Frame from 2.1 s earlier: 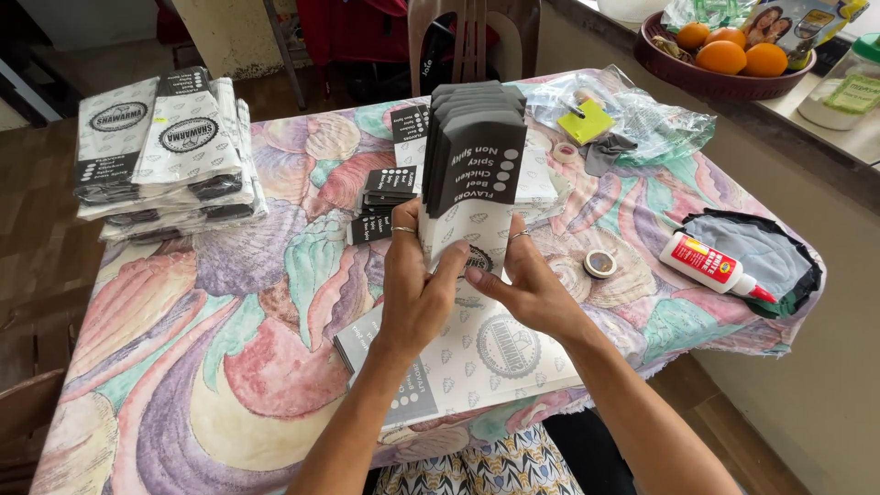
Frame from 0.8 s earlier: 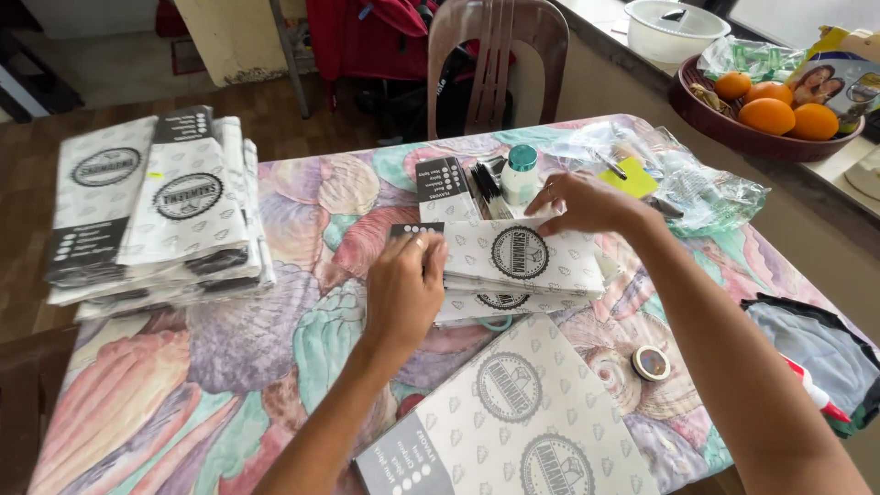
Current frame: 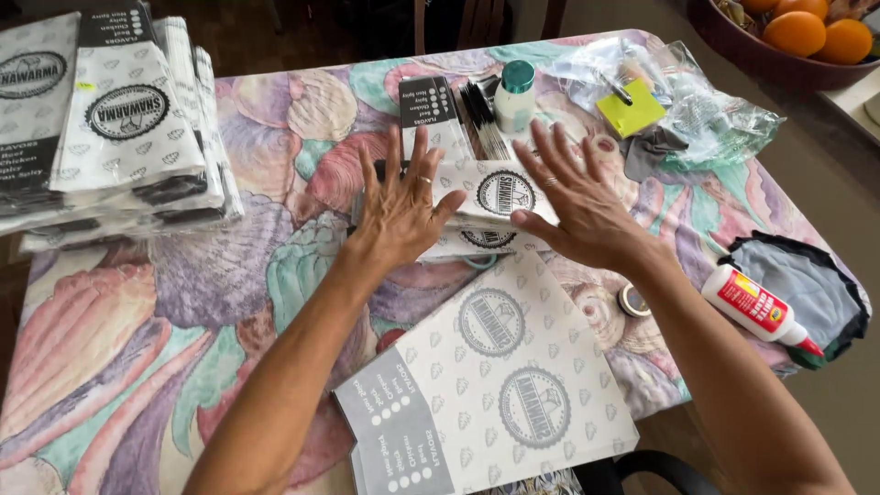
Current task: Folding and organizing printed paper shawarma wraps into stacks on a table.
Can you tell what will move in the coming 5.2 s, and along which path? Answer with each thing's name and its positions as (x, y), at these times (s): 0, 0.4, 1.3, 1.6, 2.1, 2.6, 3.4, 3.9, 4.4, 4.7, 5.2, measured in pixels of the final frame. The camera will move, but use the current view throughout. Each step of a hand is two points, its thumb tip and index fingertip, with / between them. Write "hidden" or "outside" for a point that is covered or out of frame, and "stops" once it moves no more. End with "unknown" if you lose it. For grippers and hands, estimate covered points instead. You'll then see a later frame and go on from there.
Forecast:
left hand: (463, 197)/(438, 147) (460, 453)/(448, 389) (400, 488)/(354, 445) outside/(357, 445) outside/(374, 466) outside/(377, 468) outside/(380, 469) outside/(384, 468) outside/(428, 482) outside/(427, 481) (440, 488)/(425, 480)
right hand: (510, 222)/(512, 151) (553, 451)/(541, 397) (602, 456)/(615, 415) (606, 463)/(620, 419) (609, 461)/(618, 412) outside/(504, 483) (509, 490)/(499, 475) (513, 493)/(505, 480) (513, 493)/(507, 481) (511, 492)/(506, 482) (494, 490)/(499, 481)

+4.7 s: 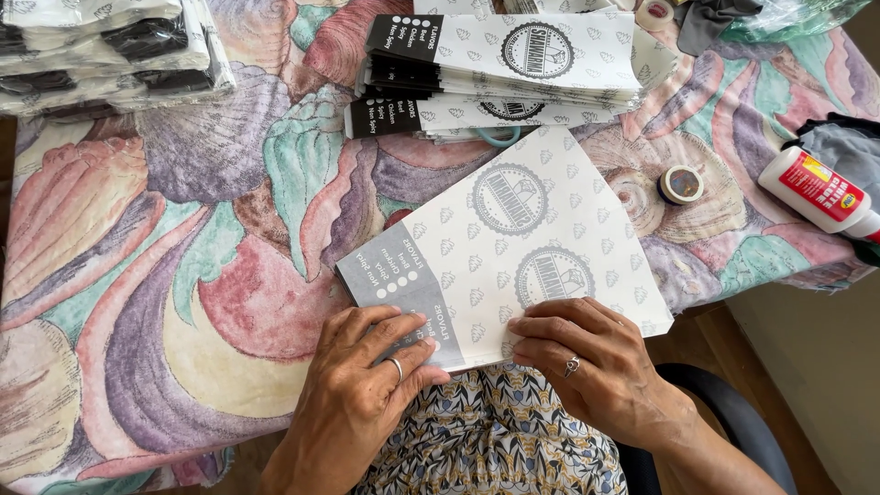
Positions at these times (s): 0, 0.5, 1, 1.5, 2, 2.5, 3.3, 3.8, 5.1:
light blue scissors: (498, 136) (498, 136) (498, 136) (491, 126) (485, 117) (441, 167) (490, 72) stops
left hand: (449, 371)/(431, 349) (445, 356)/(429, 348) (450, 358)/(433, 347) (457, 360)/(433, 352) (447, 353)/(430, 350) (447, 357)/(429, 351) (451, 354)/(433, 348) (422, 380)/(402, 361) (399, 347)/(381, 352)
right hand: (522, 359)/(517, 349) (504, 357)/(509, 349) (507, 354)/(505, 349) (500, 136)/(518, 155) (520, 102)/(517, 119) (502, 168)/(508, 185) (471, 363)/(476, 340) (493, 356)/(487, 351) (476, 332)/(490, 340)

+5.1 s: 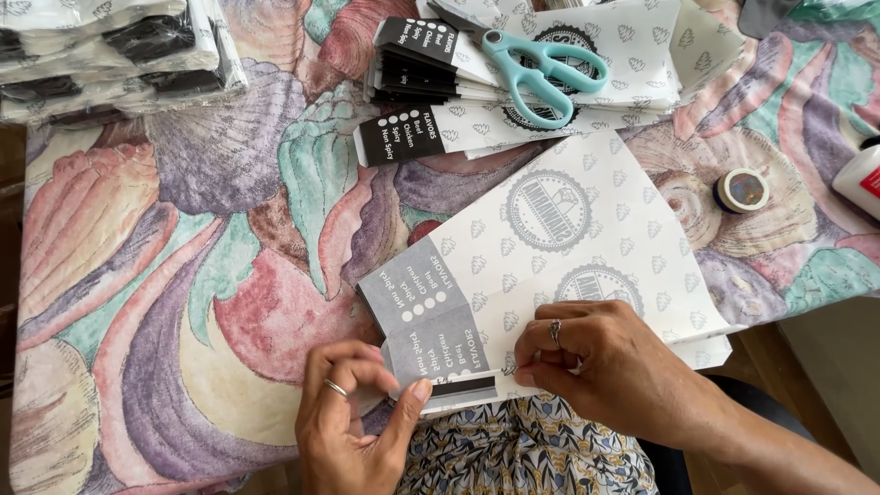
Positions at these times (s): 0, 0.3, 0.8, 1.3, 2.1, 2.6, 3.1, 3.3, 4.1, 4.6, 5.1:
printed shawarma wrapper sheet: (539, 282) (546, 280) (542, 281) (545, 284) (541, 289) (528, 289) (528, 287) (524, 288) (506, 290) (519, 289) (524, 302)
small round white-rimmed jar: (743, 190) (743, 190) (743, 190) (743, 190) (743, 190) (574, 372) (633, 370) (681, 366) (533, 392) hidden hidden
left hand: (423, 384)/(405, 389) (469, 415)/(478, 383) (533, 435)/(524, 378) (446, 390)/(569, 363) (441, 392)/(558, 365) (437, 391)/(556, 366) (427, 397)/(556, 366) (432, 399)/(559, 369) (487, 413)/(483, 395) (534, 415)/(513, 384) (478, 426)/(477, 402)
right hand: (508, 369)/(524, 378) (530, 376)/(554, 376) (614, 364)/(615, 363) (646, 361)/(659, 360) (729, 311)/(738, 303) (611, 414)/(597, 378) (642, 410)/(637, 381) (681, 402)/(682, 377) (524, 420)/(507, 360) (540, 405)/(531, 387) (546, 404)/(539, 392)

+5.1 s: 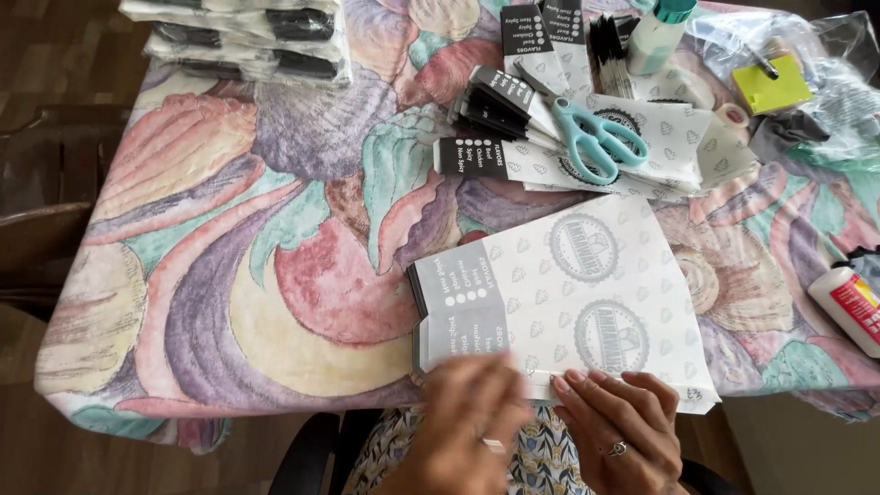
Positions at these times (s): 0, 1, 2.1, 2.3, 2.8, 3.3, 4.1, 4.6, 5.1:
printed shawarma wrapper sheet: (564, 305) (564, 304) (565, 292) (557, 307) (543, 325) (551, 320) stops
left hand: (503, 404)/(512, 378) (442, 365)/(413, 409) (534, 391)/(499, 347) (533, 393)/(498, 342) (533, 389)/(496, 344) (484, 360)/(479, 345) (472, 333)/(460, 354) (464, 335)/(474, 332) (494, 343)/(484, 347)
right hand: (560, 403)/(559, 388) (550, 389)/(549, 376) (517, 347)/(529, 356) (545, 221)/(537, 217) (571, 271)/(570, 270) (546, 363)/(535, 355) (648, 401)/(637, 379) (643, 420)/(640, 383) (633, 401)/(638, 381)

